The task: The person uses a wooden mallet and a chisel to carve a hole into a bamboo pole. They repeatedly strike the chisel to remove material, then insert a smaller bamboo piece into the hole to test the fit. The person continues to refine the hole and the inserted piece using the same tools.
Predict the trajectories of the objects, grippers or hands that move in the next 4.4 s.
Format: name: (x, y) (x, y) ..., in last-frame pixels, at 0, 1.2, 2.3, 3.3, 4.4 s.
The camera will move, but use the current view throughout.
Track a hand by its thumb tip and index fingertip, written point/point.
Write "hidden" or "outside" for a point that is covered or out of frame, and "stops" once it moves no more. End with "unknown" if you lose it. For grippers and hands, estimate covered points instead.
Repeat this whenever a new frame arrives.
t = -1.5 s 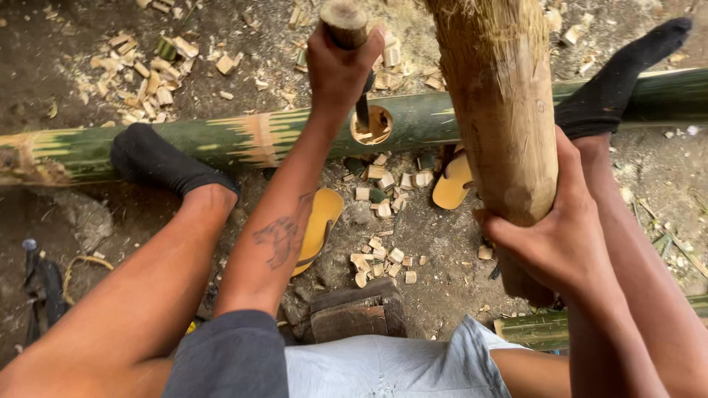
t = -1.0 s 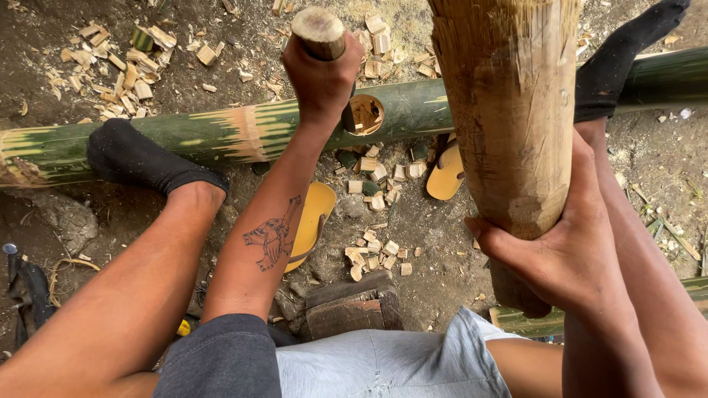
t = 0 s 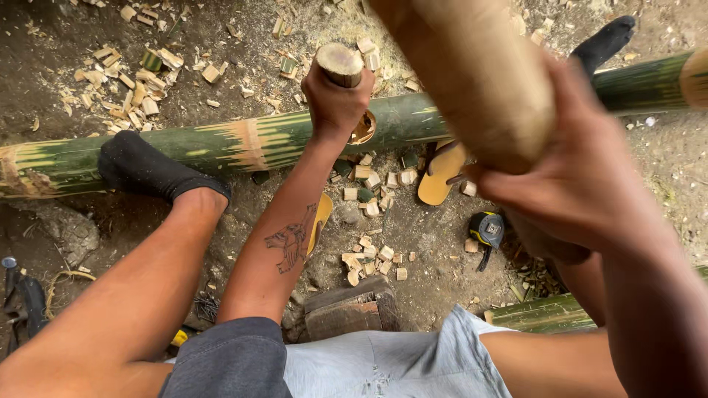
wooden mallet: (481, 83) (437, 141) (441, 133) (458, 73) (443, 130)
wooden-handled chisel: (345, 88) (317, 64) (354, 59) (363, 77) (363, 69)
left hand: (362, 70)/(354, 64) (320, 20)/(307, 18) (360, 15)/(355, 23) (375, 57)/(378, 54) (383, 50)/(381, 51)
right hand: (477, 170)/(531, 37) (436, 221)/(469, 177) (431, 209)/(459, 167) (480, 182)/(525, 105) (445, 217)/(483, 161)

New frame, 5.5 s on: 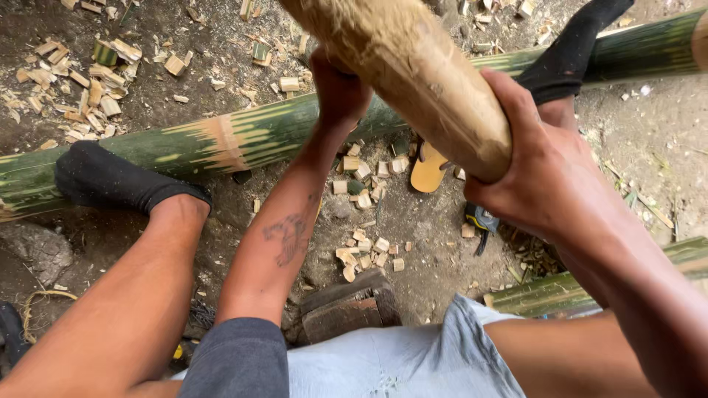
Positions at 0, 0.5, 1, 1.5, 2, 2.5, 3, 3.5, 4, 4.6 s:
wooden mallet: (420, 83) (415, 72) (427, 137) (513, 120) (489, 106) (517, 107) (539, 110) (440, 134) (423, 132) (385, 99)
wooden-handled chisel: (343, 77) (351, 77) (353, 62) (350, 73) (360, 78) (362, 88) (365, 89) (275, 87) (306, 74) (297, 95)
left hand: (371, 48)/(364, 63) (382, 54)/(376, 60) (376, 48)/(371, 41) (377, 61)/(367, 34) (385, 76)/(379, 66) (389, 95)/(387, 82) (387, 96)/(388, 53) (273, 43)/(254, 39) (317, 37)/(315, 44) (316, 74)/(298, 69)
right hand: (475, 177)/(511, 54) (483, 194)/(498, 86) (427, 222)/(460, 165) (475, 217)/(538, 137) (475, 209)/(536, 107) (500, 222)/(559, 123) (484, 194)/(566, 110) (449, 226)/(481, 165) (438, 232)/(471, 162) (448, 195)/(461, 74)

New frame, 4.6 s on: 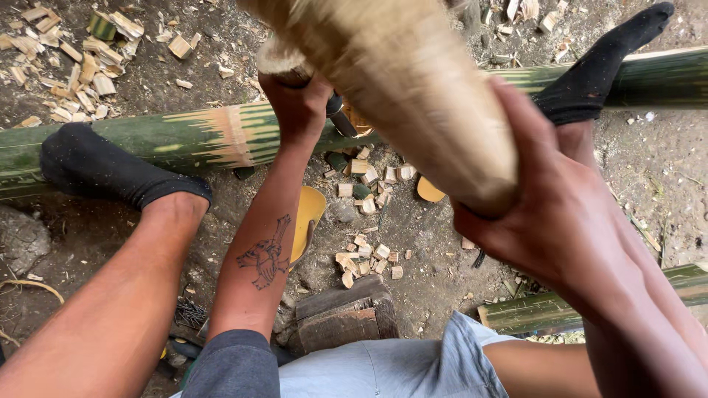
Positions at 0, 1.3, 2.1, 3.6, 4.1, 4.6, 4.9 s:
wooden mallet: (415, 99) (402, 92) (457, 123) (375, 110) (375, 108) (453, 135) (442, 130)
wooden-handled chisel: (310, 86) (330, 98) (314, 66) (314, 119) (341, 128) (371, 48) (378, 50)
left hand: (332, 65)/(313, 59) (358, 84)/(354, 91) (341, 39)/(337, 51) (346, 106)/(334, 95) (375, 107)/(360, 108) (396, 48)/(377, 15) (406, 38)/(406, 30)
right hand: (471, 209)/(507, 80) (435, 207)/(465, 67) (453, 234)/(496, 140) (447, 239)/(461, 77) (444, 244)/(467, 138) (438, 223)/(474, 176) (434, 221)/(468, 166)

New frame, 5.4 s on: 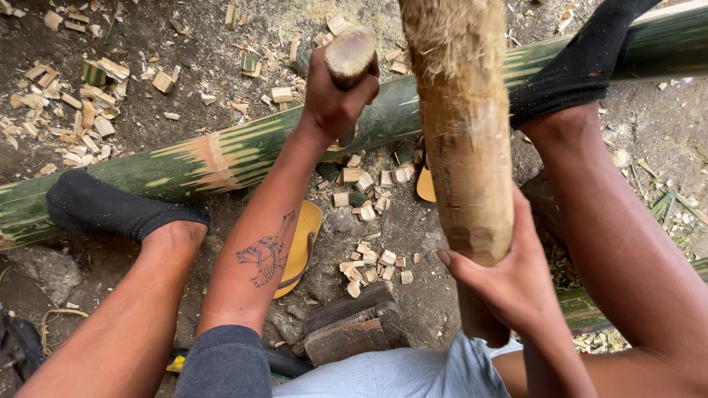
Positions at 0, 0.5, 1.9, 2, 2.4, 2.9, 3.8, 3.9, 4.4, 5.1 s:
wooden mallet: (467, 138) (420, 121) (422, 147) (423, 144) (440, 91) (346, 71) (351, 99) (399, 94) (406, 90) (338, 70)
wooden-handled chisel: (347, 86) (338, 101) (314, 88) (323, 90) (322, 95) (301, 107) (334, 130) (344, 125) (286, 91) (313, 114)
left hand: (373, 82)/(373, 76) (379, 99)/(372, 104) (330, 70)/(330, 69) (342, 75)/(343, 75) (345, 79)/(345, 83) (343, 110)/(333, 87) (373, 122)/(367, 107) (375, 132)/(371, 119) (307, 64)/(306, 65) (354, 95)/(351, 87)
right hand: (448, 257)/(499, 177) (463, 251)/(503, 135) (433, 234)/(467, 177) (433, 231)/(467, 175) (453, 212)/(491, 139) (459, 216)/(477, 106) (425, 239)/(453, 122) (431, 242)/(477, 129) (436, 235)/(482, 139) (430, 209)/(453, 102)

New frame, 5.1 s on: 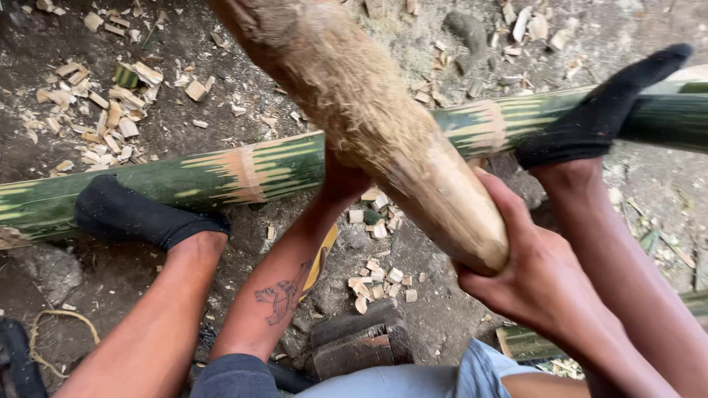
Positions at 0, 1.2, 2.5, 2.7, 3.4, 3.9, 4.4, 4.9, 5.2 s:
wooden mallet: (382, 133) (443, 157) (544, 141) (398, 118) (473, 157) (491, 171) (456, 179) (453, 179) (449, 182)
wooden-handled chisel: (345, 160) (378, 191) (344, 133) (345, 152) (367, 143) (337, 149) (360, 172) (328, 143) (360, 148)
left hand: (386, 147)/(384, 138) (414, 190)/(406, 186) (380, 130)/(378, 129) (377, 118)/(379, 117) (393, 138)/(391, 132) (350, 131)/(353, 132) (377, 162)/(366, 150) (319, 112)/(318, 111) (360, 116)/(351, 110)
right hand: (461, 274)/(489, 175) (449, 286)/(499, 207) (482, 274)/(572, 169) (469, 268)/(505, 141) (481, 335)/(563, 201) (487, 348)/(574, 253) (447, 302)/(503, 237) (437, 266)/(489, 220) (430, 266)/(485, 223)

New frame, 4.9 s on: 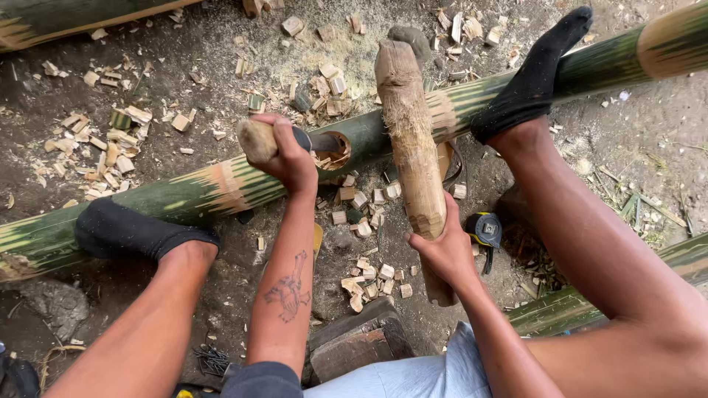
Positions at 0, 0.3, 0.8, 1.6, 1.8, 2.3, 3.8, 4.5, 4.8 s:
wooden mallet: (414, 166) (410, 169) (394, 149) (419, 142) (419, 142) (419, 142) (455, 143) (607, 111) (628, 143)
wooden-handled chisel: (290, 140) (319, 143) (282, 137) (343, 194) (340, 189) (371, 237) stops
short green bamboo piece: (586, 303) (586, 303) (586, 303) (586, 303) (586, 303) (586, 303) (324, 53) (355, 82) (415, 90)
left hand: (280, 120)/(279, 120) (316, 120)/(307, 117) (293, 96)/(280, 91) (367, 215)/(345, 190) (370, 207)/(351, 190) outside (393, 86)/(321, 25) (391, 138)/(337, 52) (427, 153)/(400, 72)
right hand: (411, 238)/(447, 189) (404, 238)/(444, 191) (394, 230)/(429, 206) (358, 178)/(341, 162) (363, 172)/(310, 160) outside (432, 187)/(495, 174) (545, 253)/(610, 161) (585, 343)/outside

